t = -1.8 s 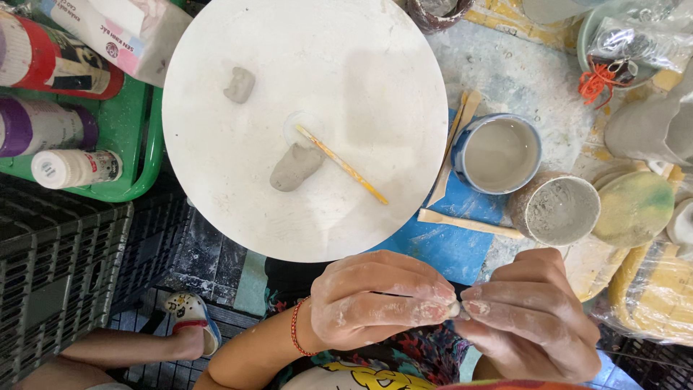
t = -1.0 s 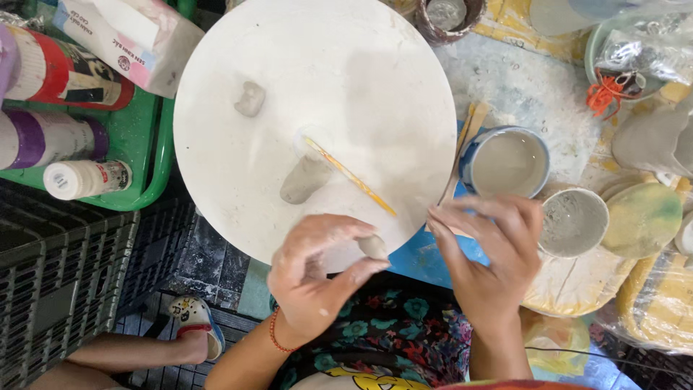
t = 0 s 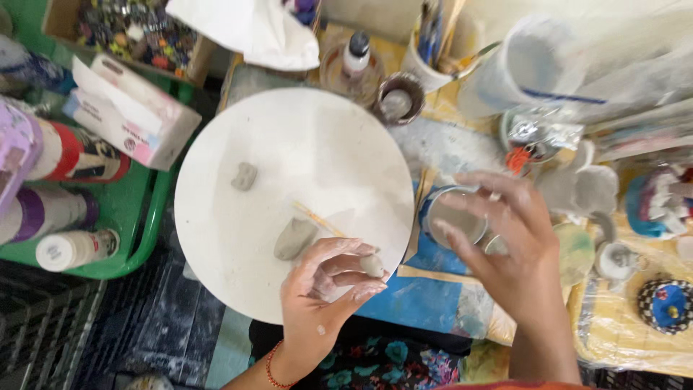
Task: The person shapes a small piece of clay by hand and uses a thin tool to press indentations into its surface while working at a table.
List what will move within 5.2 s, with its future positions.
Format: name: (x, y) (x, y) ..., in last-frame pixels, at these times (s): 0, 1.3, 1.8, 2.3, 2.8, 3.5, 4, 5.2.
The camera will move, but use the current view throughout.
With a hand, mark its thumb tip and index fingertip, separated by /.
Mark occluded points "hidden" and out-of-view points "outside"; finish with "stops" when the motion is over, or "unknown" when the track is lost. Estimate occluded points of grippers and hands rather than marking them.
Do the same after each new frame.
small oval piece of grey clay: (371, 265) (403, 268) (419, 322) (422, 332) (424, 329) (421, 332) stops
left hand: (372, 286)/(355, 241) (399, 280)/(373, 203) (406, 330)/(401, 239) (407, 334)/(398, 251) (407, 332)/(400, 253) (407, 331)/(397, 245) (408, 333)/(397, 247) (405, 329)/(398, 251)
right hand: (444, 223)/(455, 196) (565, 271)/(561, 260) (464, 341)/(481, 327) (470, 368)/(462, 338) (471, 375)/(461, 339) (456, 372)/(440, 317) (463, 383)/(459, 330) (450, 368)/(437, 318)

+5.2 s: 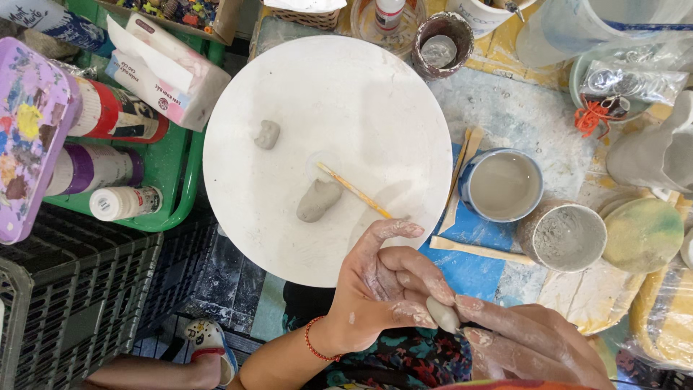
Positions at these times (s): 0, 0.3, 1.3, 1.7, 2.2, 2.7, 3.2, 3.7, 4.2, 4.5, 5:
small oval piece of grey clay: (442, 315) (443, 315) (445, 307) (444, 303) (437, 299) (365, 256) (378, 250) (379, 256) (389, 257) stops
yellow paintbrush with curved dark bristles: hidden hidden (466, 325) (468, 326) (471, 326) (433, 194) (425, 182) stops
left hand: (425, 308)/(421, 223) (424, 310)/(424, 226) (426, 303)/(420, 225) (426, 307)/(406, 233) (420, 299)/(413, 229) (364, 267)/(344, 198) (372, 266)/(357, 202) (372, 271)/(363, 207) (382, 270)/(374, 214) (386, 270)/(375, 213) (388, 271)/(377, 214)
right hand: (477, 351)/(465, 298) (480, 355)/(474, 299) (472, 346)/(483, 320) (473, 347)/(478, 316) (490, 359)/(490, 318) (409, 184)/(416, 174) (426, 231)/(426, 216) (424, 230)/(431, 217) (420, 263)/(437, 257) stops

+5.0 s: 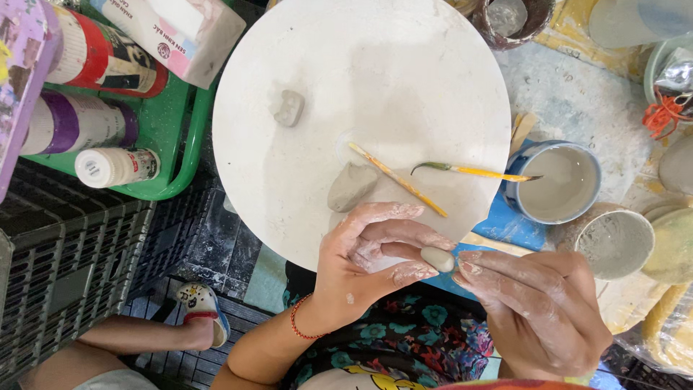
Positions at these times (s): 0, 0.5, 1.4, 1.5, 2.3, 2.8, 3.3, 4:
small oval piece of grey clay: (437, 259) (440, 258) (442, 259) (441, 259) (418, 238) (429, 242) stops
left hand: (422, 270)/(416, 205) (422, 270)/(417, 206) (423, 271)/(417, 207) (422, 272)/(417, 205) (416, 247)/(411, 216) (462, 337)/(467, 298) (421, 314)/(412, 293) (439, 354)/(439, 339)
right hand: (463, 267)/(483, 266) (459, 269)/(480, 263) (457, 267)/(485, 266) (462, 266)/(489, 268) (487, 293)/(502, 281) (474, 300)/(485, 295) (482, 245)/(504, 223) (445, 334)/(450, 327)

